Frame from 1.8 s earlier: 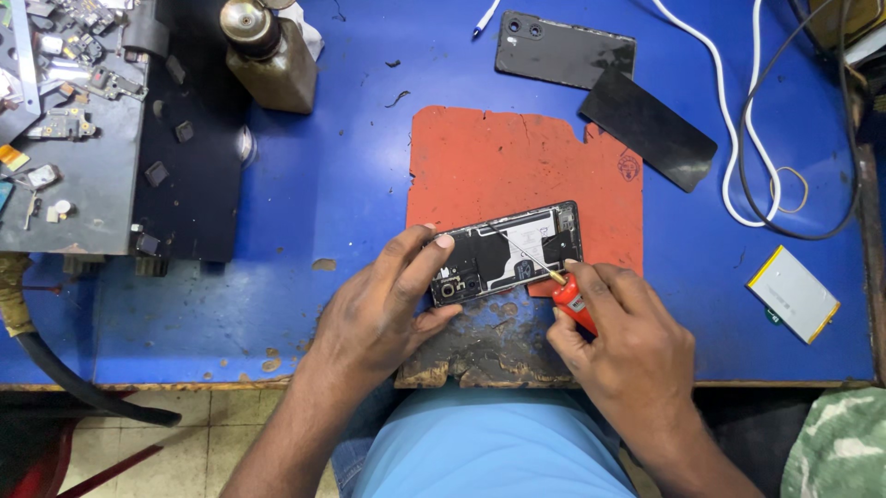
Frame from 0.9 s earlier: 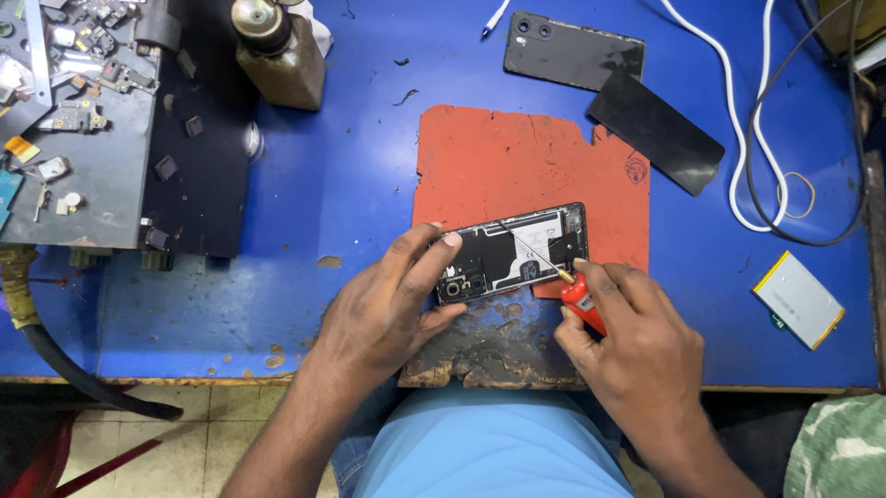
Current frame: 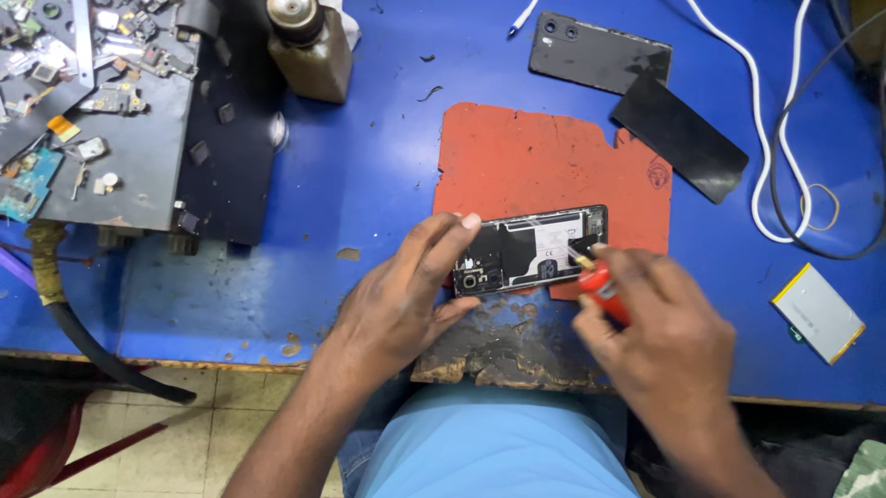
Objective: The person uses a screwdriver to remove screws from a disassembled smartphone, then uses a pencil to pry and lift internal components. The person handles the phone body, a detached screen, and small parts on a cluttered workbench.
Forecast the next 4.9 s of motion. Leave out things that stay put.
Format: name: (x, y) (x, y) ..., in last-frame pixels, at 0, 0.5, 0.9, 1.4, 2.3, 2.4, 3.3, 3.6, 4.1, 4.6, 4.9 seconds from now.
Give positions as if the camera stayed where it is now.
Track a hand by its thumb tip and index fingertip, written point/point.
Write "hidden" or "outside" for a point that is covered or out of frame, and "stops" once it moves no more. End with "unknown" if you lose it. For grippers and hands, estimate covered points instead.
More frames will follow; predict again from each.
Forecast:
red-handled screwdriver: (597, 281) (555, 283) (546, 294) (582, 335) (671, 332) stops
left hand: (475, 307)/(468, 218) (475, 308)/(447, 192) (476, 307)/(440, 188) (475, 305)/(447, 190) (470, 301)/(442, 193) stops
right hand: (590, 297)/(605, 253) (549, 305)/(563, 255) (544, 322)/(552, 267) (575, 363)/(586, 306) (662, 352)/(682, 306) (665, 353)/(686, 306) (664, 359)/(684, 310) (660, 360)/(684, 311) stops

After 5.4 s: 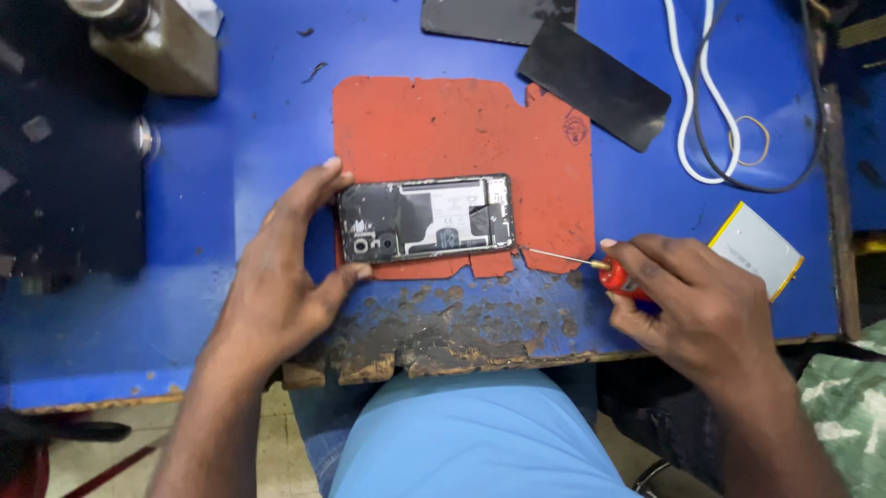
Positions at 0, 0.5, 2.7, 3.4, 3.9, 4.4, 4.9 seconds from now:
opened smartphone body: (426, 219) (427, 215) (388, 231) stops
left hand: (363, 273)/(329, 161) (358, 260)/(332, 151) (274, 361)/(216, 301) outside outside unknown
right hand: (618, 301)/(613, 248) (618, 280)/(599, 240) unknown

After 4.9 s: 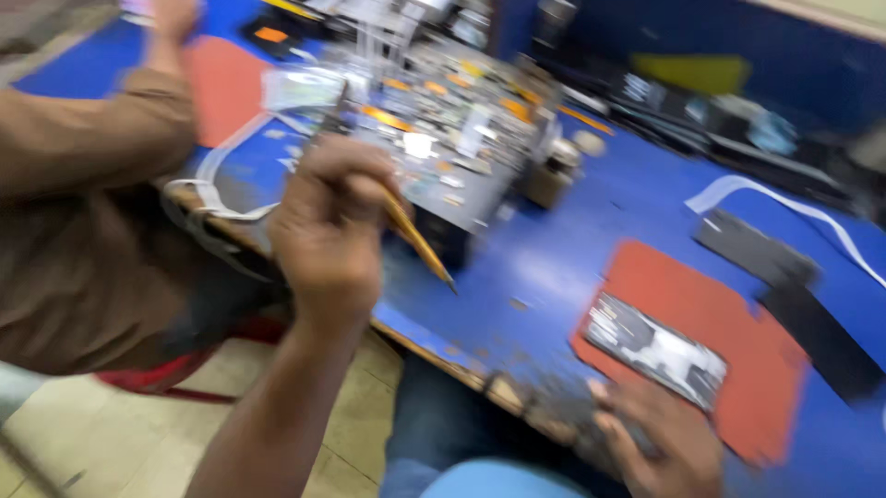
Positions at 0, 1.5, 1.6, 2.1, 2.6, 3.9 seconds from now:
opened smartphone body: (655, 351) (683, 335) (680, 332) (678, 332) (678, 332) (687, 339)
thin gold screwdriver: (408, 231) (829, 302) (811, 303) (787, 298) (789, 299) (778, 305)
left hand: (383, 186)/(393, 190) (673, 388)/(701, 307) (670, 381)/(695, 309) (658, 379)/(690, 325) (654, 377)/(688, 325) (658, 387)/(700, 327)
right hand: (601, 414)/(606, 383) (773, 335)/(811, 300) (763, 339)/(794, 304) (737, 339)/(764, 300) (736, 340)/(763, 301) (735, 341)/(732, 300)

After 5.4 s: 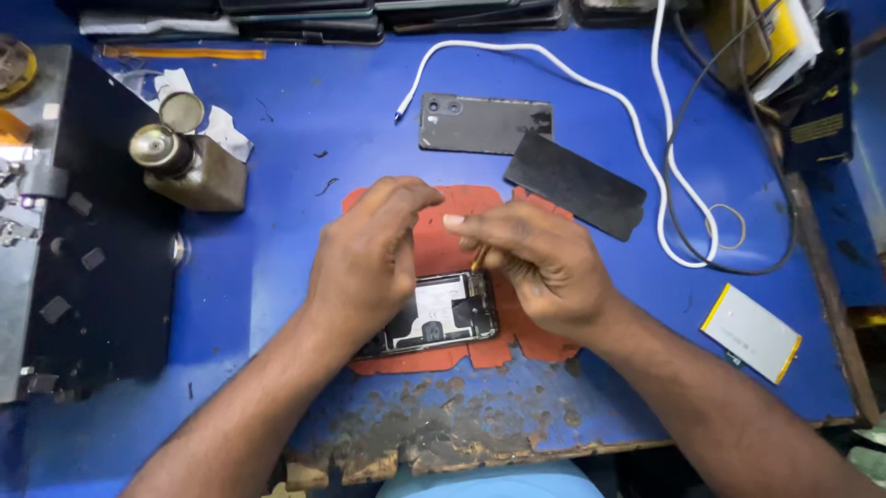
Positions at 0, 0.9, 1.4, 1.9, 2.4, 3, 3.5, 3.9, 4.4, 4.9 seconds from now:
thin gold screwdriver: (480, 256) (502, 237) (497, 243) (480, 264) (485, 259) (492, 248) (484, 258) (481, 257) (496, 253) (481, 279)
left hand: (410, 216)/(436, 188) (456, 272)/(456, 264) (454, 280)/(453, 272) (454, 281)/(451, 272) (454, 281)/(449, 274) (399, 237)/(406, 225) (427, 258)/(443, 254) (445, 266)/(448, 257) (471, 286)/(465, 270) (457, 271)/(448, 257)
right hand: (490, 257)/(456, 227) (502, 240)/(487, 193) (499, 240)/(475, 208) (503, 263)/(461, 245) (513, 253)/(470, 226) (485, 254)/(469, 225) (505, 260)/(461, 230) (495, 253)/(462, 225) (499, 250)/(496, 212) (485, 272)/(465, 242)

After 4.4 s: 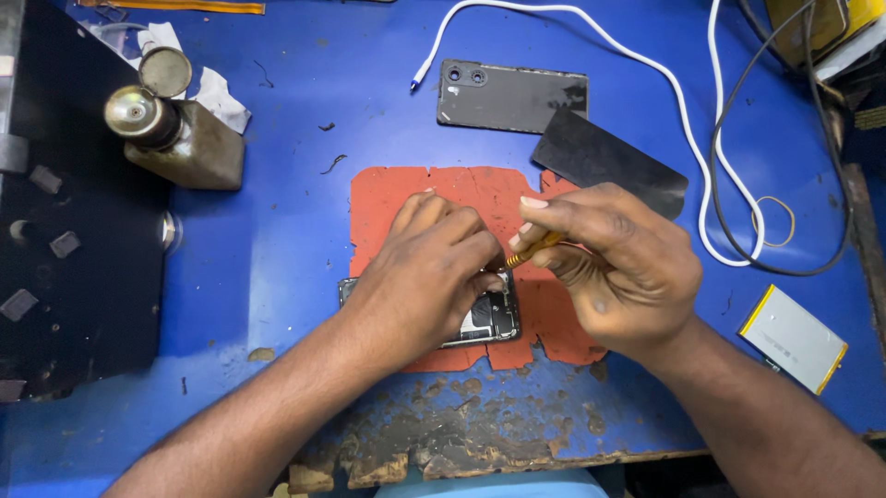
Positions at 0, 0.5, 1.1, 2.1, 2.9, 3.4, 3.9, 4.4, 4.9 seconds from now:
thin gold screwdriver: (532, 249) (511, 277) (501, 294) (511, 295) (499, 306) (501, 301) (497, 311) (520, 283) (523, 268)
left hand: (494, 281)/(488, 264) (479, 264)/(470, 249) (472, 281)/(458, 270) (468, 302)/(489, 267) (460, 283)/(469, 267) (458, 280)/(473, 271) (469, 291)/(475, 278) (494, 306)/(497, 286) (462, 273)/(469, 268)
right hand: (533, 246)/(535, 202) (515, 268)/(495, 236) (507, 283)/(485, 256) (562, 284)/(512, 275) (544, 304)/(480, 297) (534, 295)/(479, 286) (526, 299)/(476, 285) (539, 273)/(523, 238) (527, 260)/(502, 230)

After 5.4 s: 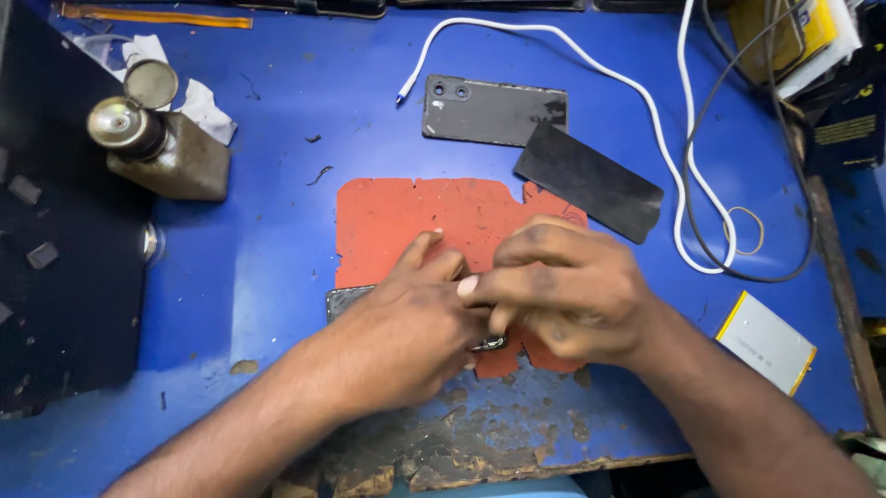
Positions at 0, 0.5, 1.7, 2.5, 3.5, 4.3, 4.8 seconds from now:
opened smartphone body: (418, 318) (419, 294) stops
thin gold screwdriver: (494, 321) hidden (493, 276) (502, 266) (510, 264) (493, 286) (497, 285)
left hand: (466, 355)/(479, 333) (456, 344)/(469, 326) (449, 284)/(458, 278) (476, 291)/(462, 276) (462, 291)/(462, 279) stops
right hand: (514, 297)/(477, 280) (505, 285)/(466, 268) (506, 259)/(473, 234) (513, 266)/(502, 223) (508, 269)/(491, 237) (519, 288)/(475, 270) (528, 286)/(472, 265)

